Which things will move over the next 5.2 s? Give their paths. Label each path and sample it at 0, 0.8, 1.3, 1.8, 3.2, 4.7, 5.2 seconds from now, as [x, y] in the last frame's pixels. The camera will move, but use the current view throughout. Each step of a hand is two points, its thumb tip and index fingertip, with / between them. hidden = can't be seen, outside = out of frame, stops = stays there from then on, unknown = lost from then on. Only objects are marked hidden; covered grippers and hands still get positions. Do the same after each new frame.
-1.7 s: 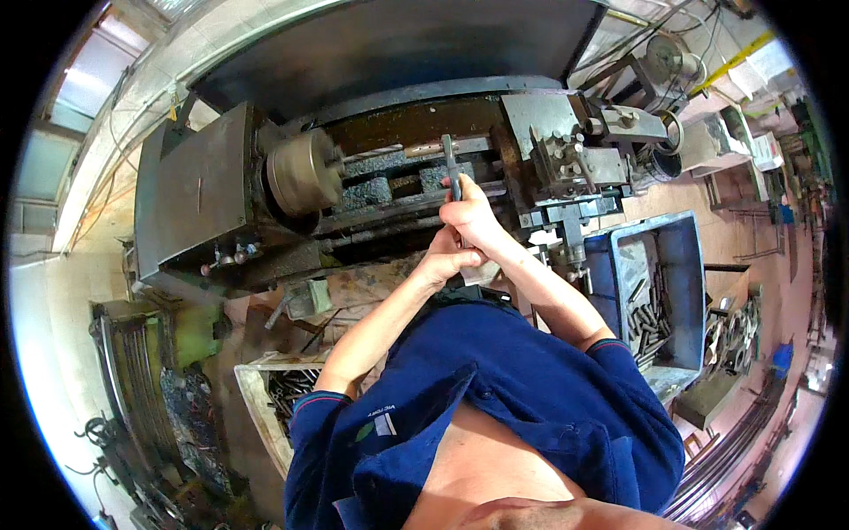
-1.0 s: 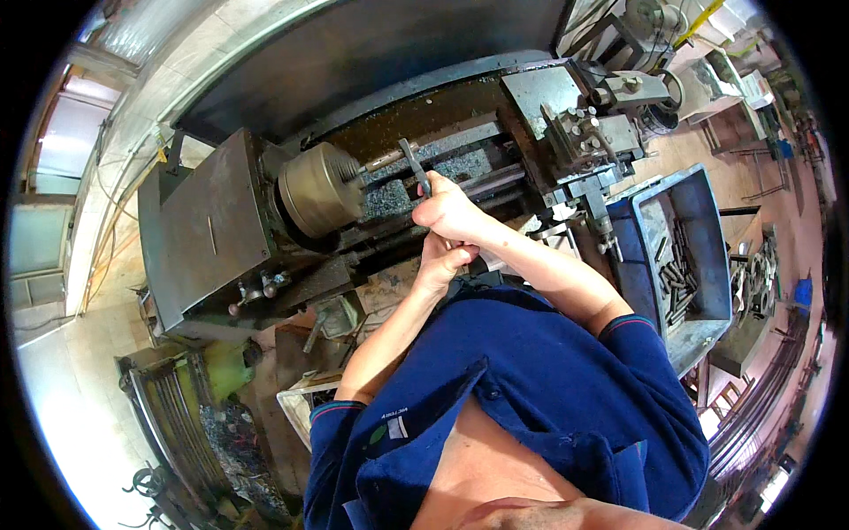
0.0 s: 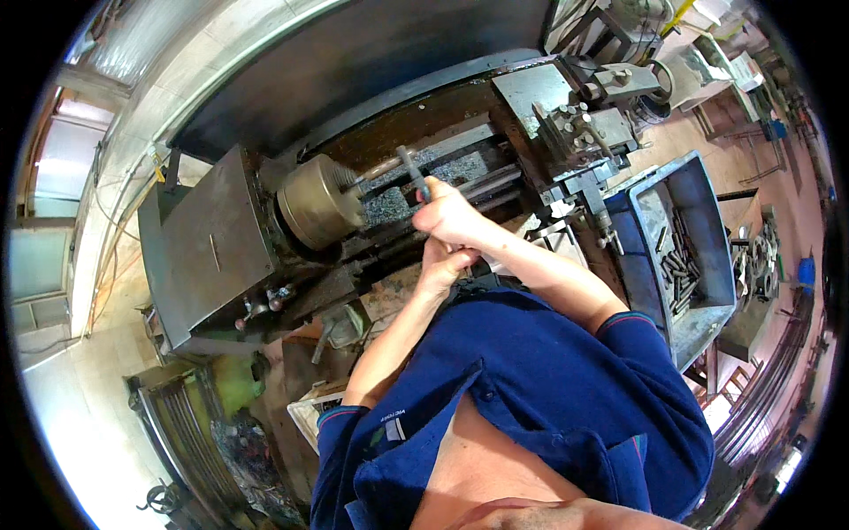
pliers with red and black handles: [423, 189] [411, 194] [411, 195] [427, 185] [591, 263] [519, 314] [437, 355]
left hand: [476, 254]/[468, 230] [463, 251]/[453, 230] [462, 253]/[460, 237] [472, 250]/[467, 234] [558, 315]/[550, 264] [335, 420]/[334, 420] [353, 401]/[343, 392]
right hand: [421, 216]/[422, 201] [411, 219]/[414, 205] [412, 215]/[412, 204] [420, 210]/[423, 202] [589, 256]/[581, 252] [524, 310]/[502, 302] [456, 373]/[437, 363]

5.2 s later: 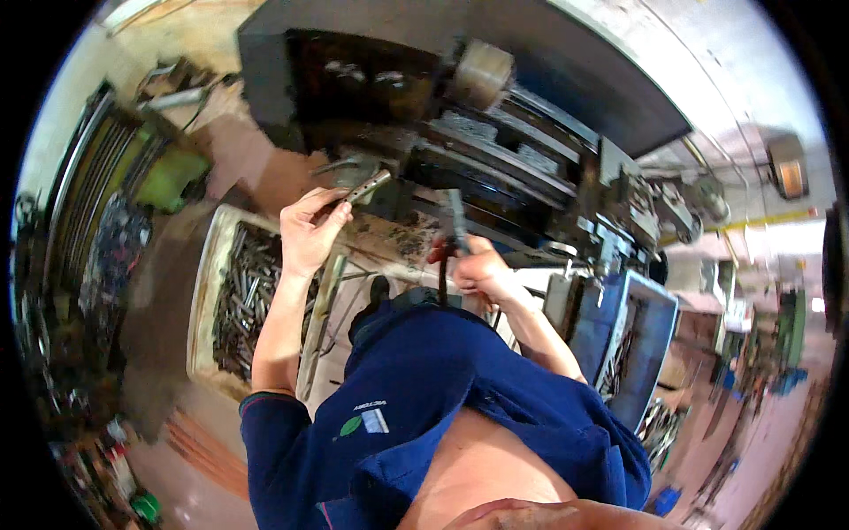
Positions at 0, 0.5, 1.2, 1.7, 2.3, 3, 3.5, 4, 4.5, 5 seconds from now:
pliers with red and black handles: [454, 238] [473, 253] [486, 252] [539, 205] [560, 166] [539, 150] [529, 143] [527, 143] [523, 140] [530, 143]
short metal tube with holes: [361, 191] [448, 211] [476, 211] [541, 166] [558, 128] [537, 116] [523, 109] [521, 108] [518, 107] [524, 110]
left hand: [347, 209]/[346, 195] [432, 218]/[436, 208] [443, 204]/[449, 193] [506, 265]/[512, 236] [555, 221]/[553, 202] [529, 208]/[528, 196] stops
right hand: [457, 265]/[442, 249] [471, 281]/[457, 262] [470, 270]/[470, 260] [524, 208]/[529, 202] [548, 171]/[551, 162] [525, 155]/[530, 151] [519, 151]/[521, 151] stops

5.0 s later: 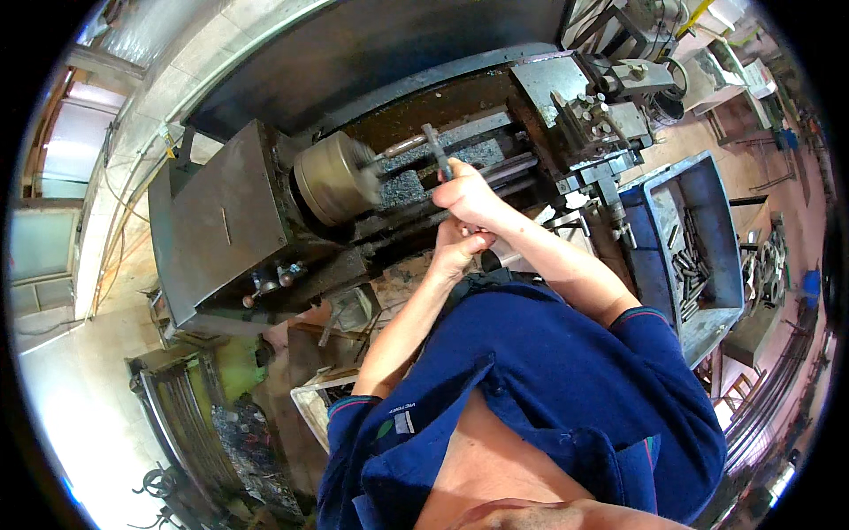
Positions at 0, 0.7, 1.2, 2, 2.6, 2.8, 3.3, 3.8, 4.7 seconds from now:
pliers with red and black handles: [444, 170] [434, 171] [436, 172] [481, 161] [562, 242] [573, 252] [642, 274] [644, 291] [539, 306]
short metal tube with holes: [409, 143] [403, 142] [403, 145] [457, 127] [544, 192] [556, 206] hidden hidden hidden
left hand: [489, 238]/[483, 217] [482, 238]/[473, 219] [484, 236]/[475, 217] [513, 238]/[508, 210] [564, 320]/[562, 285] [573, 326]/[567, 291] [621, 328]/[617, 276] [534, 324]/[524, 298] [342, 363]/[351, 364]
right hand: [438, 193]/[441, 183] [429, 193]/[434, 184] [432, 190]/[436, 185] [470, 181]/[475, 173] [546, 261]/[555, 247] [565, 276]/[568, 256] [638, 282]/[639, 266] [668, 293]/[645, 271] [547, 298]/[527, 293]

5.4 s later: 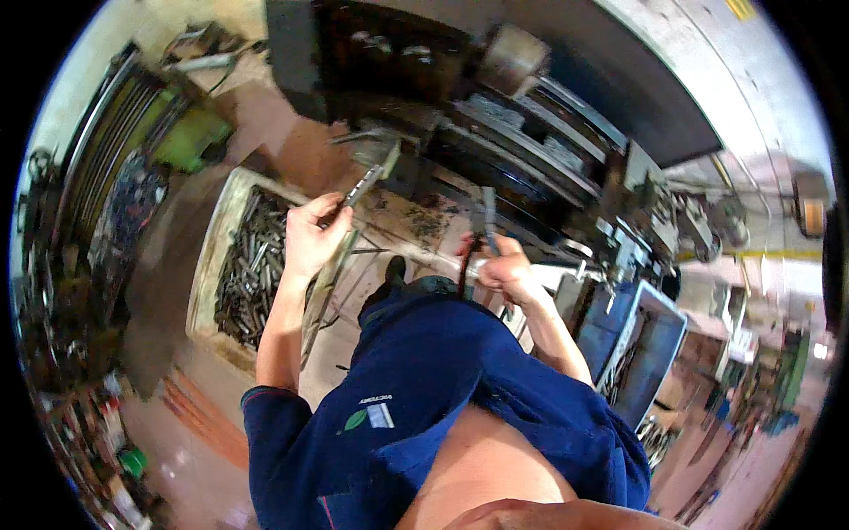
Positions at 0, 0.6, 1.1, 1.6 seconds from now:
pliers with red and black handles: [482, 238] [500, 262] [522, 246] [564, 195]
short metal tube with holes: [358, 189] [486, 223] [521, 204] [573, 159]
left hand: [346, 211]/[346, 203] [473, 233]/[476, 217] [468, 236]/[476, 224] [536, 257]/[548, 230]
right hand: [487, 268]/[469, 241] [490, 288]/[495, 275] [505, 260]/[508, 246] [546, 197]/[556, 193]

